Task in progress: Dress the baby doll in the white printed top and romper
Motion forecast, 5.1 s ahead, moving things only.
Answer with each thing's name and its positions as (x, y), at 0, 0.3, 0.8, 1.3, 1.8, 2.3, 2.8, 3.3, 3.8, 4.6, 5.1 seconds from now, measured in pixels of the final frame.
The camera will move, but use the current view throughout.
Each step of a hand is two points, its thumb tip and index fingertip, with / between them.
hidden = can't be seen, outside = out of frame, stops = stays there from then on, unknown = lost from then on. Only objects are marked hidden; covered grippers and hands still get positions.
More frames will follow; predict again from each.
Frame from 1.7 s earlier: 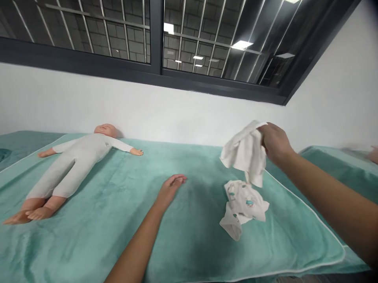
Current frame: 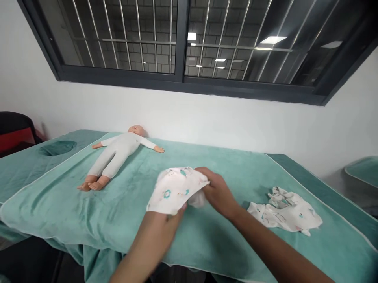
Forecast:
white printed baby top: (176, 189) (199, 220) (183, 199) (206, 196) (196, 186) (181, 181) (179, 180) (179, 173) stops
left hand: (189, 210)/(189, 196) (188, 197)/(189, 175) (157, 158)/(167, 154) (184, 164)/(192, 161) (176, 154)/(184, 151) (147, 152)/(152, 150) (151, 154)/(147, 157) (169, 157)/(170, 155) (175, 158)/(172, 152) (176, 170)/(173, 165) (176, 182)/(178, 173)
right hand: (196, 184)/(188, 177) (193, 184)/(189, 193) (211, 162)/(215, 162) (196, 172)/(205, 167) (196, 157)/(198, 156) (215, 158)/(212, 156) (215, 161)/(210, 161) (189, 163)/(186, 159) (183, 160)/(190, 154) (180, 173)/(184, 164) (179, 184)/(181, 173)

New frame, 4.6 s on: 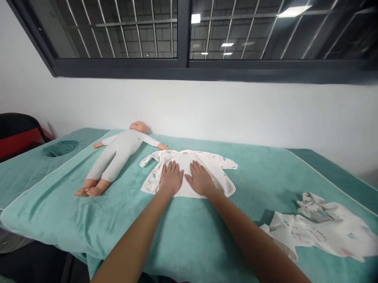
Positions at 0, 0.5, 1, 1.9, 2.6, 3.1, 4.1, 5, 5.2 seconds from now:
left hand: (182, 171)/(178, 165) (183, 187)/(185, 176) (142, 167)/(143, 164) (139, 159)/(142, 151) (157, 160)/(160, 155) (150, 156)/(151, 151) stops
right hand: (187, 175)/(191, 164) (187, 189)/(188, 175) (188, 199)/(186, 184) (188, 199)/(185, 184) (169, 177)/(172, 167) (184, 161)/(189, 154) (224, 160)/(223, 159) (227, 158)/(227, 156) (232, 156)/(234, 153)

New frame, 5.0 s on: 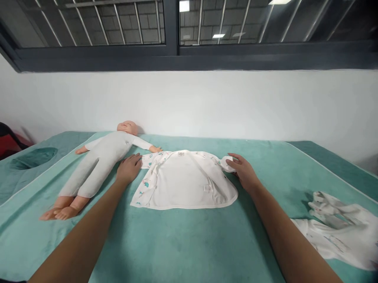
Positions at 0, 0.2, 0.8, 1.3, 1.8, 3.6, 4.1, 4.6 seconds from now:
white printed baby top: (183, 180) (183, 180) (184, 180) (183, 180) (175, 180) stops
baby doll: (111, 149) (111, 149) (111, 149) (111, 149) (111, 149) hidden (130, 128) (190, 163)
right hand: (228, 158)/(227, 156) (234, 156)/(235, 152) (234, 152)/(232, 146) (209, 160)/(210, 153) (224, 157)/(228, 151) unknown

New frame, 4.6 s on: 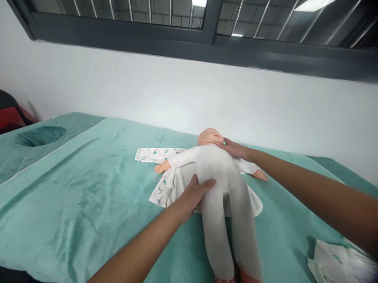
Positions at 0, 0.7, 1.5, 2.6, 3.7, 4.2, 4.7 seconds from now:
white printed baby top: (183, 182) (188, 192) (179, 180) (181, 173) (191, 162) (189, 162) (218, 194)
baby doll: (217, 167) (220, 165) (222, 165) hidden hidden (198, 173) (190, 166)
left hand: (213, 179)/(210, 176) (184, 173)/(187, 168) (169, 148)/(167, 152) (192, 138)/(190, 144) (204, 173)/(209, 172) (222, 179)/(219, 166) (226, 154)/(231, 152)
right hand: (216, 142)/(220, 136) (174, 156)/(179, 153) (177, 156)/(185, 157) unknown

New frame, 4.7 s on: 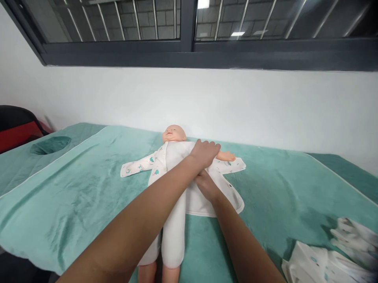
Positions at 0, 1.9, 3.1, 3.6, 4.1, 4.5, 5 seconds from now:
white printed baby top: (195, 193) (194, 171) (176, 171) (172, 171) (165, 170) (170, 171) (177, 173)
baby doll: (174, 167) hidden (177, 177) stops
right hand: (188, 173)/(182, 165) (198, 173)/(196, 153) (194, 165)/(191, 164) (180, 151)/(185, 155) (169, 167)/(172, 156) (185, 198)/(183, 195) (217, 183)/(222, 177)

